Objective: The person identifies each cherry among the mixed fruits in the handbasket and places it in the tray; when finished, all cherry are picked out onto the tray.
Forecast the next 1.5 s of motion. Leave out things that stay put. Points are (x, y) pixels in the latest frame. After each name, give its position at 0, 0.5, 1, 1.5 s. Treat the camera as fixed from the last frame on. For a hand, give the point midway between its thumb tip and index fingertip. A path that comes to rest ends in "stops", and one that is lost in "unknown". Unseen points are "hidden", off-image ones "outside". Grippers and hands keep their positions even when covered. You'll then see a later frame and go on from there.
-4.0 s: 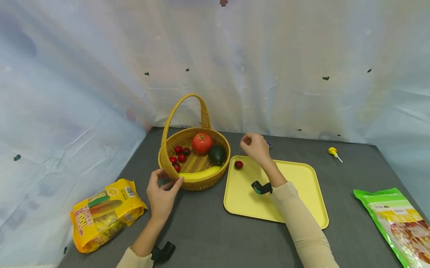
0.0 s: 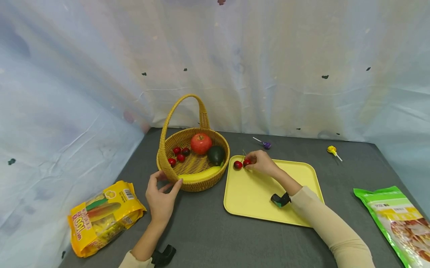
right hand: (243, 165) (244, 168) (245, 165) (206, 142)

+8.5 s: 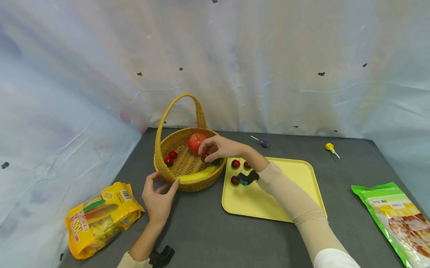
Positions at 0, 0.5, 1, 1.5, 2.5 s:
red cherry: (205, 157) (245, 171) (249, 180) (249, 180) hidden
right hand: (199, 159) (238, 174) (243, 184) (244, 185) (193, 156)

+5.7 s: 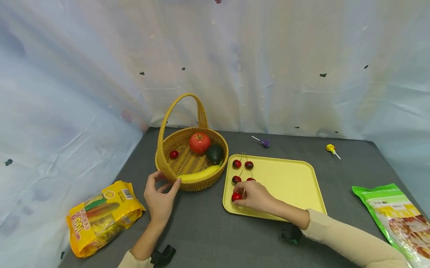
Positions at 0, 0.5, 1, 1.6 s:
right hand: (231, 201) (229, 201) (229, 196) (195, 148)

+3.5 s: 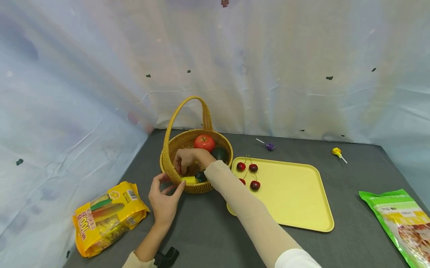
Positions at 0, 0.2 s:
right hand: (177, 173) (175, 164)

